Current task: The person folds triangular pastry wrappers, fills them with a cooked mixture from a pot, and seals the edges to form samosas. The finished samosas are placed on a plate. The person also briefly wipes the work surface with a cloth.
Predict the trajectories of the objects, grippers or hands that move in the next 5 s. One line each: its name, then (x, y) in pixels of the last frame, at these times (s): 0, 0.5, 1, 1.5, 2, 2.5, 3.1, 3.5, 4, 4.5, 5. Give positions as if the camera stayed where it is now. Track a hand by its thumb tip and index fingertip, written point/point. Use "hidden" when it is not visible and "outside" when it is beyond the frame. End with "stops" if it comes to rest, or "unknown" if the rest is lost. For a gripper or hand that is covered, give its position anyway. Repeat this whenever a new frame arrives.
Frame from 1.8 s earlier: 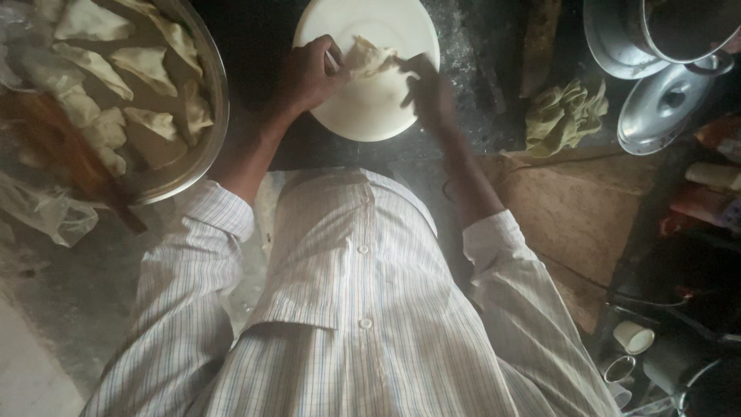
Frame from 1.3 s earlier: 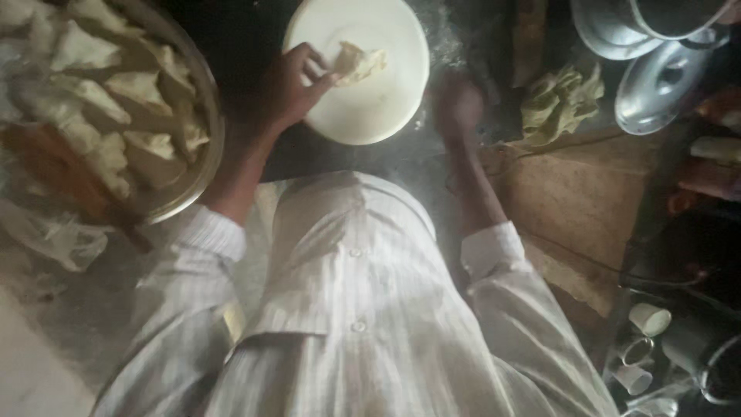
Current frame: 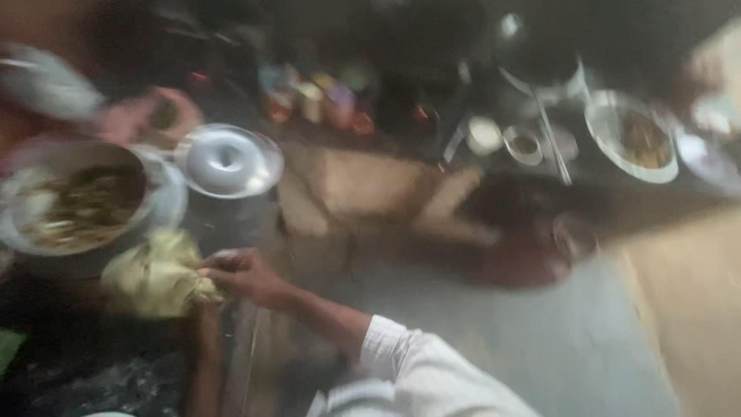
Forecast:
yellow-green cloth: (156, 276) (319, 200) (407, 120) (412, 125) (428, 143) (389, 110) (415, 127) stops
long metal gas lighter: (452, 145) (452, 145) (456, 126) (448, 131) (443, 117) (438, 101) (437, 92) (437, 93) (436, 93) (446, 100) (469, 144)
left hand: (204, 289)/(191, 276) (318, 214)/(300, 208) (402, 133)/(398, 118) (410, 126)/(405, 125) (424, 134)/(429, 135) (405, 127)/(408, 116) (417, 114)/(411, 108) (418, 115)/(416, 118) (417, 111)/(420, 113) (413, 116)/(412, 120) (420, 114)/(414, 113)
right hand: (206, 275)/(198, 268) (418, 187)/(431, 172) (433, 157)/(444, 145) (431, 167)/(434, 158) (435, 164)/(433, 157) (454, 125)/(452, 119) (452, 106)/(447, 102) (448, 107)/(445, 103) (450, 108)/(445, 103) (464, 119)/(462, 115) (485, 171)/(483, 163)

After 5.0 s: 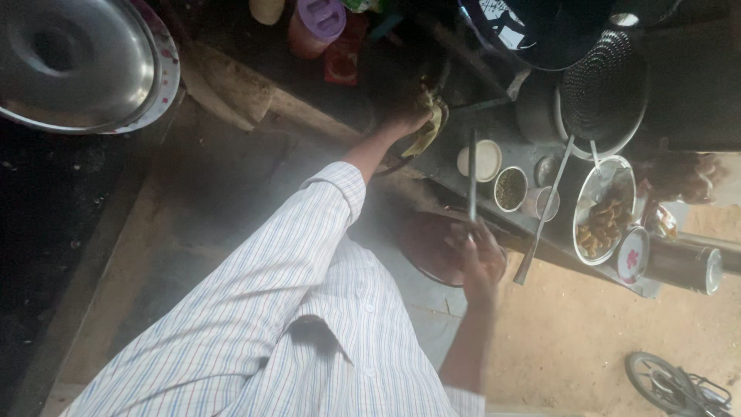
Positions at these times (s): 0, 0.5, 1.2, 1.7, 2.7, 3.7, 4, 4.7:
yellow-green cloth: (427, 123) (419, 125) (380, 156) (334, 149) hidden hidden hidden (367, 100)
long metal gas lighter: (472, 183) (446, 144) (438, 120) stops
left hand: (440, 103)/(433, 87) (443, 108)/(435, 93) (363, 167)/(353, 148) (335, 153)/(329, 134) (172, 317)/(175, 284) outside outside outside
right hand: (468, 241)/(472, 221) (421, 175)/(425, 165) (392, 154)/(392, 143) (346, 199)/(355, 169) (227, 194)/(223, 169) outside outside outside

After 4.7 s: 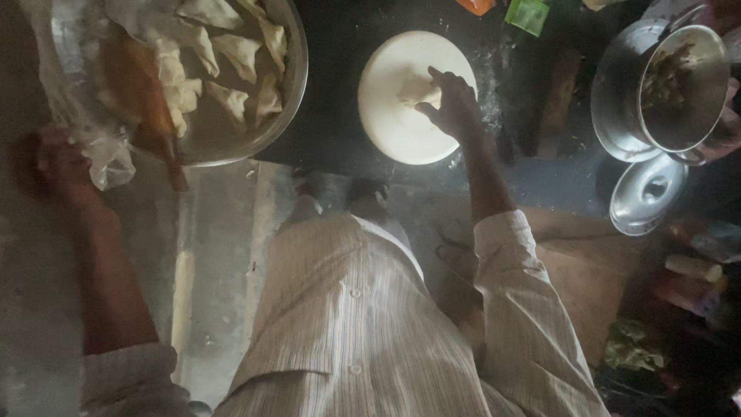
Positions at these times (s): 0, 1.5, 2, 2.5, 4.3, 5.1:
folded samosa: (418, 91) (464, 116) (549, 217) (628, 233) (663, 132) (663, 132)
two-handled metal pot of filling: (683, 88) (683, 88) (683, 88) (680, 112) (546, 92) (554, 99)
flat round aluminium tray: (619, 95) (619, 95) (619, 95) (619, 95) (619, 95) (626, 128)
left hand: (51, 125)/(49, 122) (248, 114)/(252, 104) (663, 111)/(630, 78) (666, 95)/(644, 84) (512, 113)/(480, 86) (485, 130)/(471, 113)
right hand: (407, 102)/(421, 52) (470, 106)/(478, 98) (573, 216)/(569, 212) (652, 229)/(649, 228) unknown

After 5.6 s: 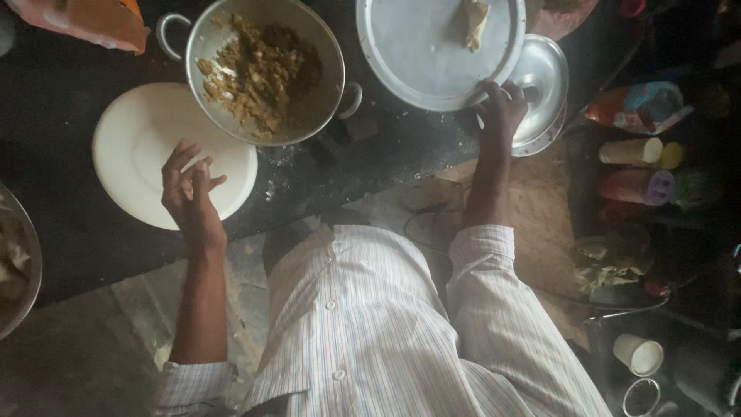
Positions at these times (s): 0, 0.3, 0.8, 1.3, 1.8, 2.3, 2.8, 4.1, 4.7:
folded samosa: (476, 23) (476, 23) (476, 23) (473, 29) (468, 34) (461, 39) (469, 26) (469, 26) (475, 22)
flat round aluminium tray: (440, 39) (438, 37) (438, 31) (440, 23) (440, 23) (440, 23) (435, 22) (436, 35) (436, 35)
white plate with pink flower: hidden hidden hidden outside outside outside (162, 24) (139, 250) (280, 139)
left hand: (202, 166)/(191, 145) (210, 167)/(201, 146) (225, 157)/(222, 139) outside outside unknown
right hand: (485, 74)/(494, 69) (488, 71)/(498, 68) (503, 52)/(521, 43) (455, 43)/(503, 4) (454, 65)/(489, 27) (459, 68)/(482, 43) (401, 111)/(405, 82) (455, 194)/(464, 170) outside

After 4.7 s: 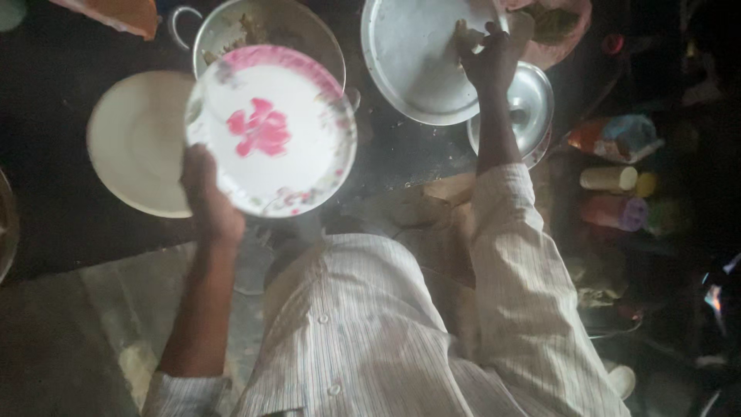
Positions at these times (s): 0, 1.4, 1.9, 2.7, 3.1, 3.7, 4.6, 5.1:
folded samosa: (468, 41) (406, 56) (334, 67) (225, 106) (155, 139) (20, 160) outside outside
white plate with pink flower: (271, 131) (352, 96) (313, 117) (193, 169) (120, 213) outside outside outside
left hand: (207, 145)/(204, 129) (292, 81)/(289, 68) (244, 119)/(256, 94) (106, 193)/(136, 156) (48, 247)/(82, 207) outside outside outside
right hand: (450, 15)/(490, 12) (409, 50)/(411, 35) (353, 84)/(354, 59) (391, 135)/(398, 121) (172, 160)/(173, 132) (42, 187)/(15, 154) outside outside

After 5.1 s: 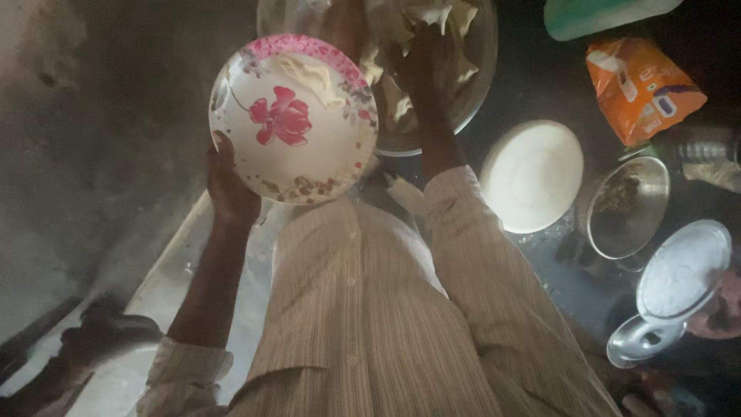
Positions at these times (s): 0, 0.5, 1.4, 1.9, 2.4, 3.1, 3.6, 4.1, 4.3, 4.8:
folded samosa: (309, 79) (303, 56) (358, 27) (335, 31) (312, 27) (318, 21) (332, 21) (348, 25) (349, 26) (337, 26)
white plate with pink flower: (293, 119) (281, 96) (329, 69) (310, 68) (288, 67) (295, 61) (306, 62) (321, 70) (323, 71) (313, 71)
folded samosa: (419, 52) (420, 50) (299, 55) (274, 57) (257, 60) (264, 54) (278, 54) (293, 59) (293, 60) (280, 57)
folded samosa: hidden hidden hidden (414, 52) (414, 52) (417, 54) (386, 73) (340, 85) stops
left hand: (208, 101)/(237, 86) (194, 57)/(239, 55) (247, 27)/(279, 12) (216, 23)/(260, 21) (192, 4)/outside outside (219, 14)/(269, 15) (236, 34)/(273, 29) (237, 35)/(276, 27) (221, 22)/(264, 8)
right hand: (369, 14)/outside (387, 7)/outside (291, 70)/(300, 39) (454, 12)/(471, 11) (391, 40)/(448, 2) (391, 34)/(427, 6) (382, 71)/(396, 41) (343, 105)/(351, 73) (347, 107)/(357, 75) (467, 47)/(470, 37)

